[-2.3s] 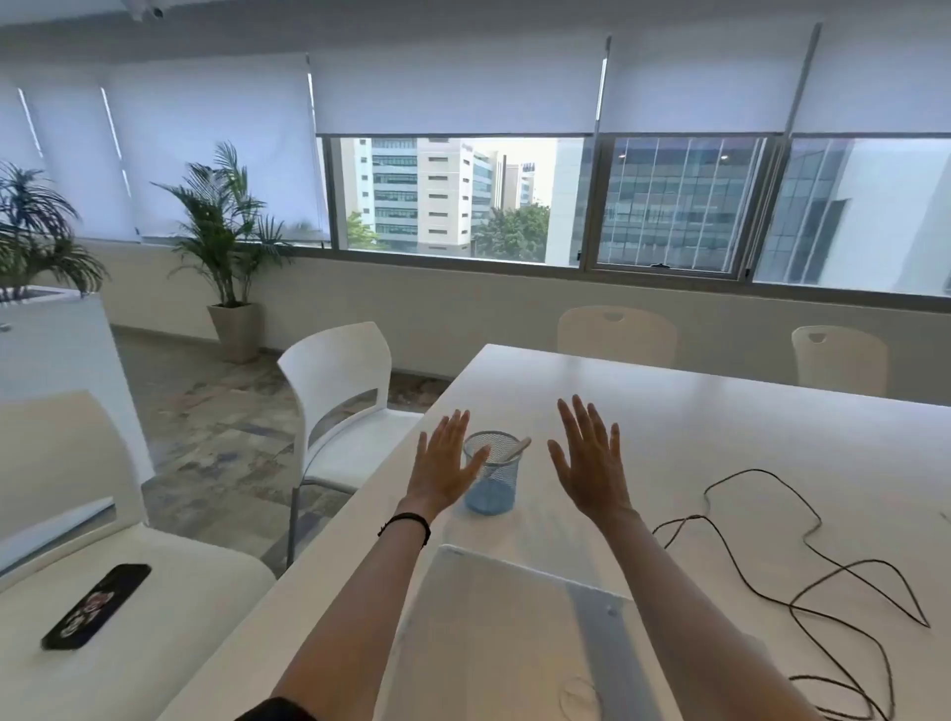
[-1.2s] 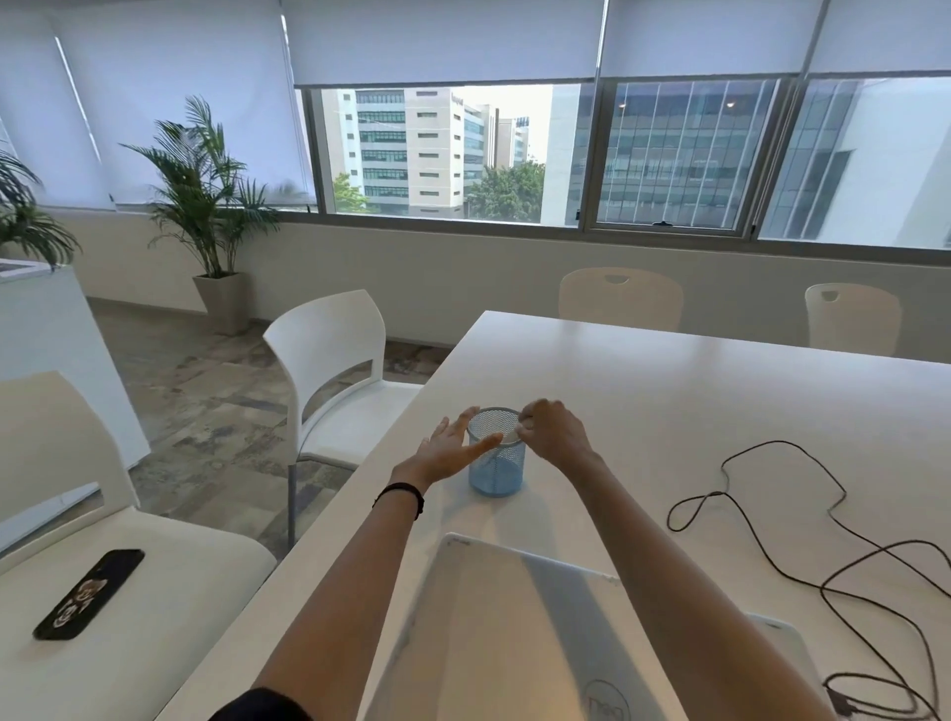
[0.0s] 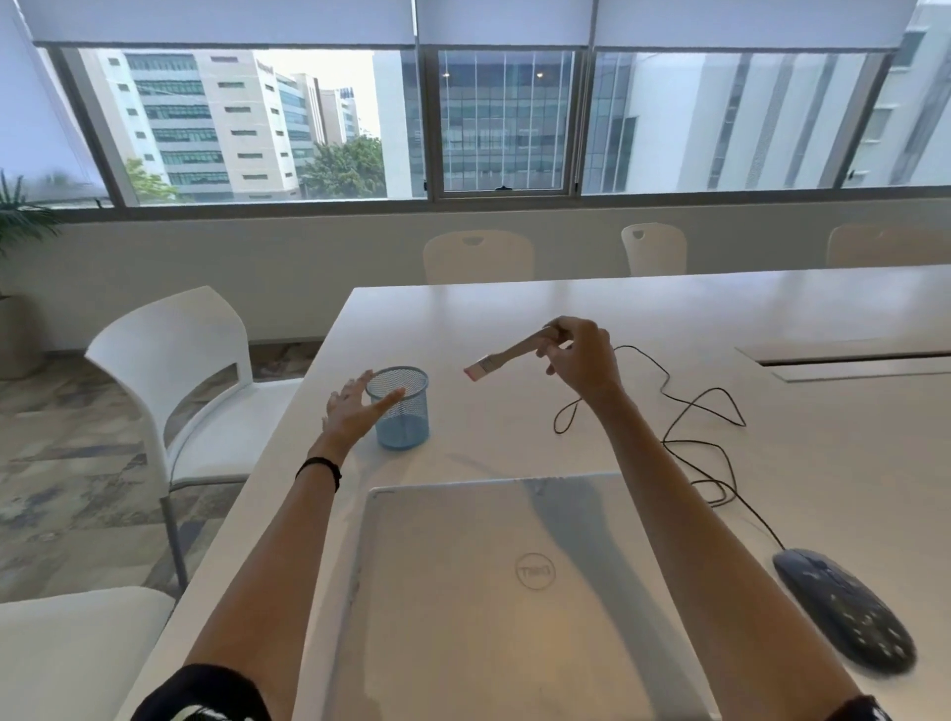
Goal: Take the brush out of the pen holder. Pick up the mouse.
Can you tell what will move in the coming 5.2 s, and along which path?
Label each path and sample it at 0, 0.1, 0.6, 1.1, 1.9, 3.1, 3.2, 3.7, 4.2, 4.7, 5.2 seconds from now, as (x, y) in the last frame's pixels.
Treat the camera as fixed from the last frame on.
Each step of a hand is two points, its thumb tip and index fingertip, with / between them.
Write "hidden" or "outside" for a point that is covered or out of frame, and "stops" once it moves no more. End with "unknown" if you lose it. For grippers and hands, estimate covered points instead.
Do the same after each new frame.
wooden brush with pink bristles: (516, 351) (537, 356) (719, 387) (931, 470) outside outside outside outside outside outside outside
black wired computer mouse: (844, 610) (844, 610) (844, 610) (844, 610) (844, 610) (839, 608) (838, 610) (848, 620) (859, 624) (890, 641) outside
left hand: (404, 392)/(368, 371) (401, 390)/(362, 356) (560, 410)/(528, 352) (808, 592)/(759, 480) (879, 664)/(811, 510) (804, 613)/(855, 523) (804, 613)/(854, 523) (816, 623)/(872, 543) (827, 627)/(884, 540) (851, 643)/(915, 542) (933, 719)/outside
right hand: (546, 345)/(540, 343) (566, 348)/(561, 346) (754, 378)/(751, 379) outside outside outside outside outside outside outside outside

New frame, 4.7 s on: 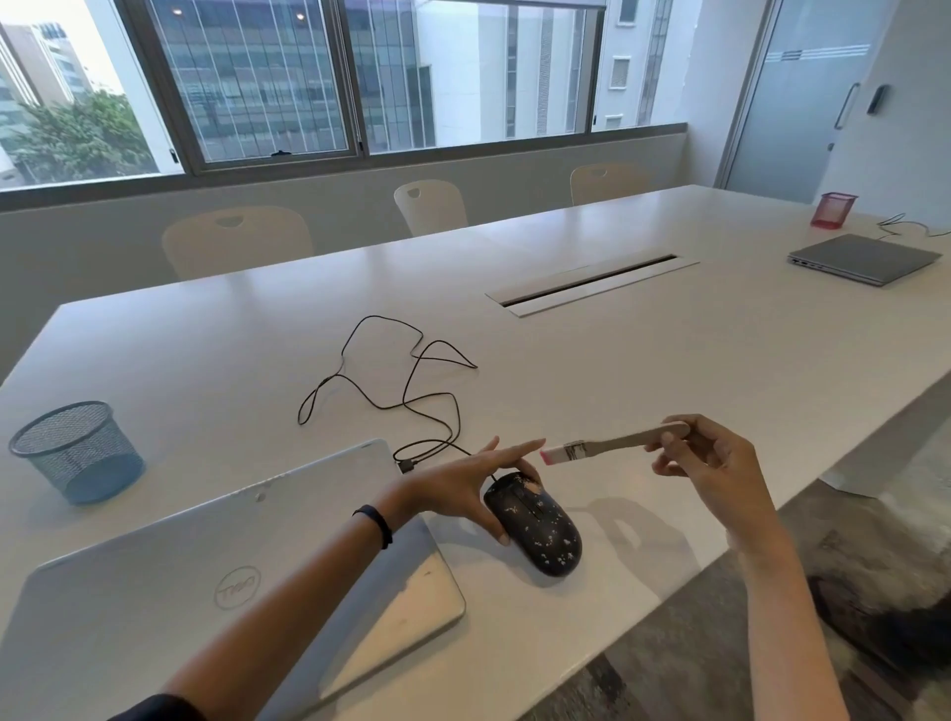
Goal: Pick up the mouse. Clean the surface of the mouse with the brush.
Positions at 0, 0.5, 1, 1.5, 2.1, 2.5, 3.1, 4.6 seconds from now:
wooden brush with pink bristles: (615, 443) (641, 461) (708, 537) (704, 605) (752, 633) (728, 645) (710, 622) (760, 617)
black wired computer mouse: (535, 523) (562, 562) (606, 634) (637, 684) (649, 687) (622, 706) (610, 690) (615, 651)
left hand: (514, 535)/(548, 440) (541, 577)/(571, 490) (575, 651)/(599, 506) (600, 691)/(616, 537) (624, 708)/(628, 545) outside/(612, 564) (588, 706)/(591, 553) (598, 670)/(597, 529)
right hand: (662, 435)/(656, 431) (687, 450)/(686, 441) (756, 520)/(754, 504) (735, 579)/(740, 587) (795, 610)/(790, 608) (756, 612)/(761, 618) (742, 591)/(736, 596) (808, 589)/(771, 575)

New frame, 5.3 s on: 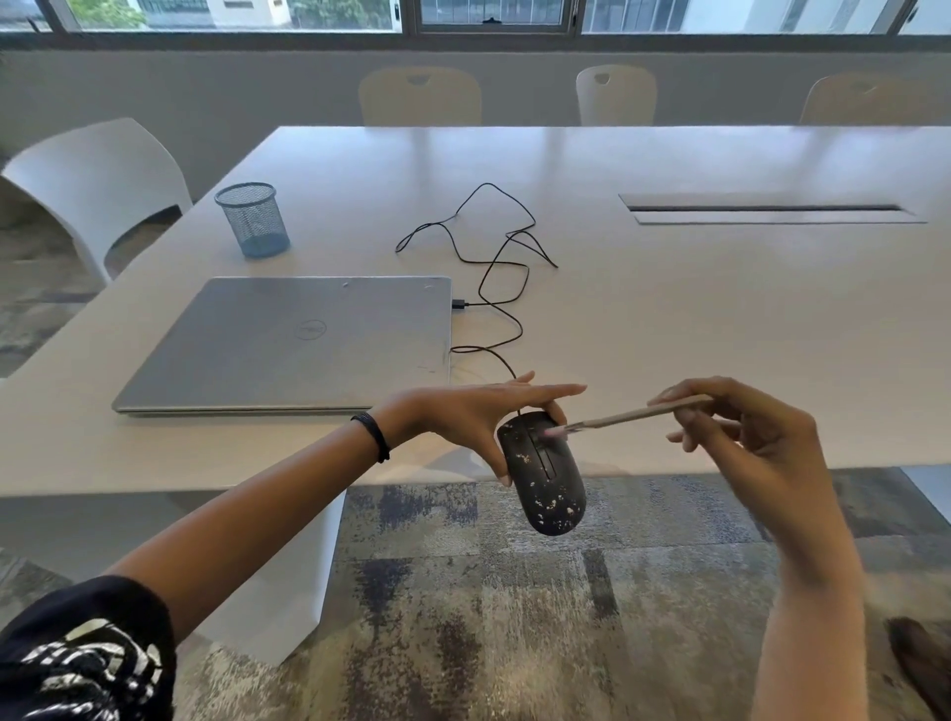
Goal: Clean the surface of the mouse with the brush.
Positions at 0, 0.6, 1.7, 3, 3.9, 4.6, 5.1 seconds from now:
wooden brush with pink bristles: (626, 416) (625, 419) (577, 462) (590, 468) (599, 455) (618, 465) (624, 465)
left hand: (523, 478)/(578, 385) (522, 466)/(573, 371) (527, 470)/(581, 373) (521, 472)/(572, 420) (519, 468)/(567, 415) (517, 473)/(564, 415) (517, 473)/(561, 409)
right hand: (672, 404)/(663, 396) (667, 416)/(656, 407) (616, 453)/(591, 450) (640, 454)/(608, 450) (652, 453)/(623, 441) (664, 451)/(654, 440) (678, 454)/(660, 438)

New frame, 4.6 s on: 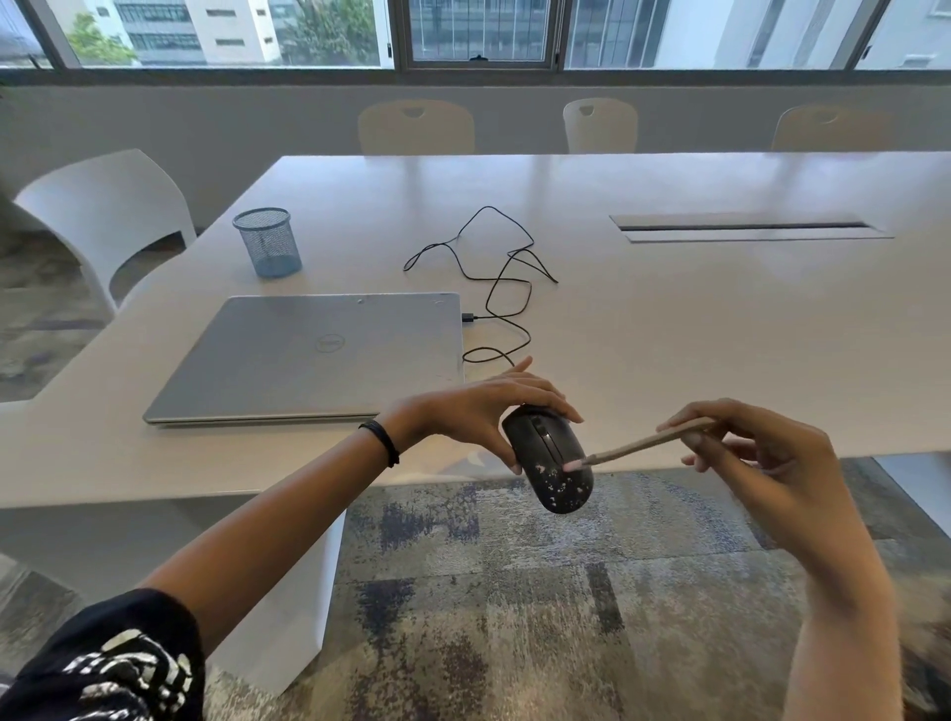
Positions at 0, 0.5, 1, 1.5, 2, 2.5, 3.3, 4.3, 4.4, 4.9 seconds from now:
wooden brush with pink bristles: (637, 444) (642, 445) (649, 460) (665, 468) (675, 481) (647, 494) (621, 490) (637, 471) (631, 467) (619, 478)
left hand: (537, 468)/(577, 413) (537, 467)/(575, 407) (539, 471)/(576, 406) (541, 471)/(573, 402) (540, 469)/(571, 389) (544, 472)/(576, 391) (551, 475)/(578, 405) (551, 473)/(578, 409) (549, 474)/(576, 412) (543, 486)/(573, 421)
right hand: (678, 429)/(669, 421) (691, 432)/(673, 420) (707, 452)/(681, 438) (729, 468)/(702, 451) (743, 481)/(713, 459) (704, 496)/(678, 467) (653, 487)/(640, 472) (676, 483)/(670, 455) (670, 478)/(665, 450) (665, 488)/(648, 460)

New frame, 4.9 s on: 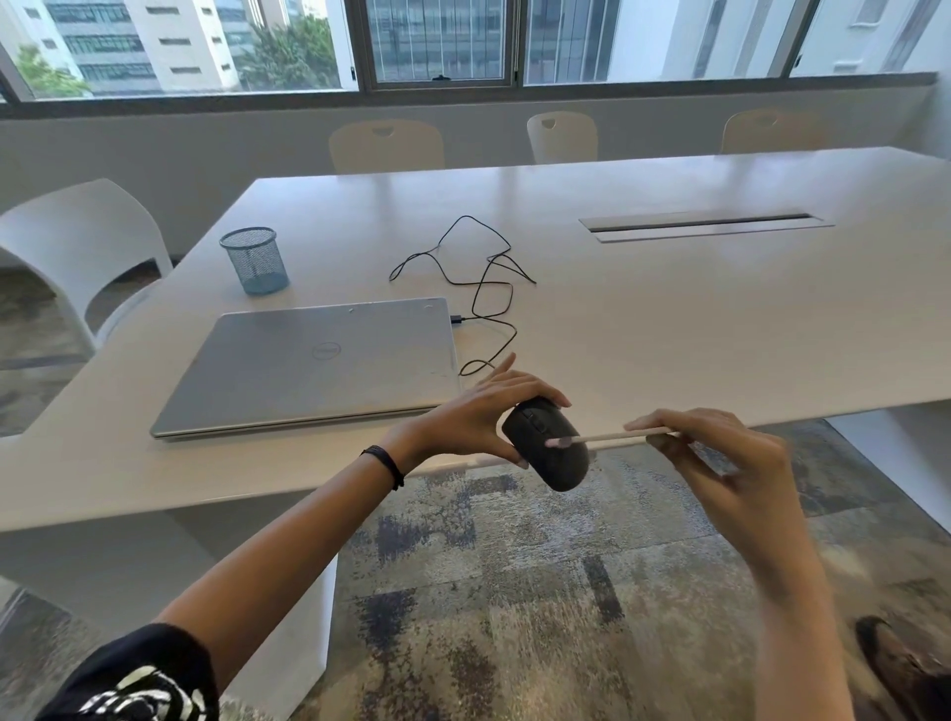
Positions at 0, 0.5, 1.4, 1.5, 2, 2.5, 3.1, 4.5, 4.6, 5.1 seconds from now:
wooden brush with pink bristles: (611, 437) (610, 456) (624, 436) (617, 440) (646, 403) (657, 420) (653, 445) (664, 452) (649, 460) (622, 461)
black wired computer mouse: (547, 443) (543, 440) (537, 419) (540, 415) (537, 421) (536, 432) (535, 436) (537, 448) stops
left hand: (542, 461)/(564, 400) (537, 460)/(558, 395) (533, 438)/(550, 372) (534, 436)/(552, 370) (533, 438)/(551, 374) (532, 444)/(550, 393) (529, 450)/(548, 399) (527, 465)/(550, 406) (529, 464)/(551, 406) (536, 465)/(558, 411)
right hand: (651, 440)/(634, 419) (655, 454)/(632, 419) (663, 433)/(665, 407) (655, 435)/(657, 408) (690, 396)/(698, 378) (704, 413)/(713, 393) (695, 436)/(705, 410) (731, 442)/(734, 425) (712, 448)/(714, 424) (674, 454)/(684, 440)

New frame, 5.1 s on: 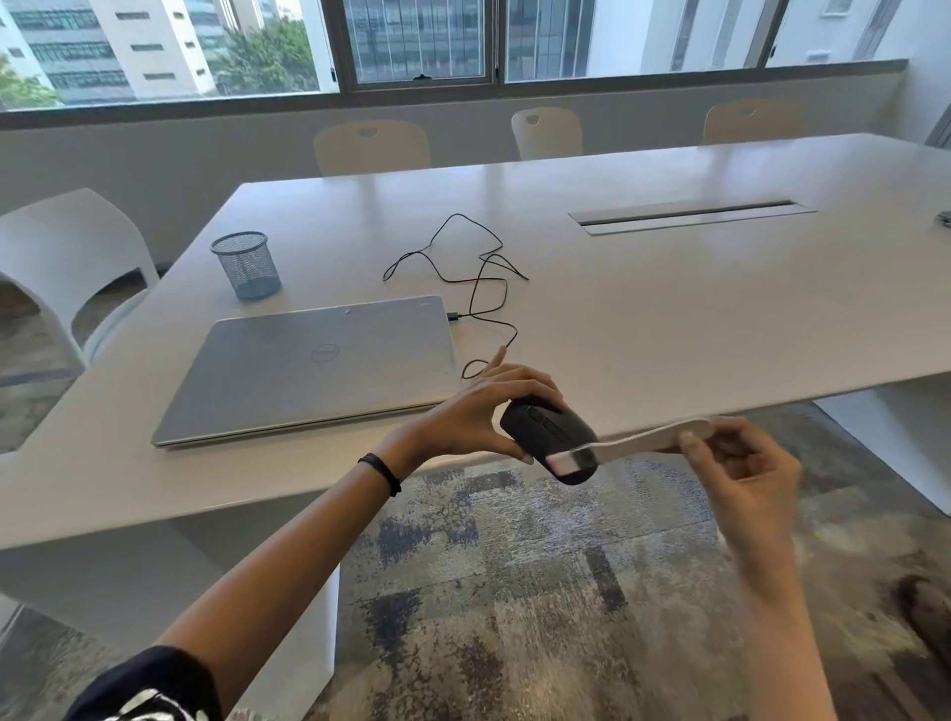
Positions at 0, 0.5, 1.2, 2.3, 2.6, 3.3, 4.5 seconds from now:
wooden brush with pink bristles: (629, 446) (615, 434) (667, 436) (683, 430) (641, 409) (632, 341) (630, 329)
black wired computer mouse: (550, 437) (555, 437) (558, 428) (561, 417) (563, 405) (553, 378) (550, 366)
left hand: (542, 455)/(561, 402) (546, 454)/(565, 399) (550, 443)/(568, 385) (553, 434)/(572, 374) (554, 423)/(572, 364) (542, 390)/(564, 341) (530, 366)/(565, 330)
right hand: (679, 437)/(689, 423) (664, 430)/(676, 416) (740, 431)/(736, 419) (753, 408)/(739, 396) (696, 380)/(684, 374) (670, 322)/(666, 312) (670, 313)/(667, 310)

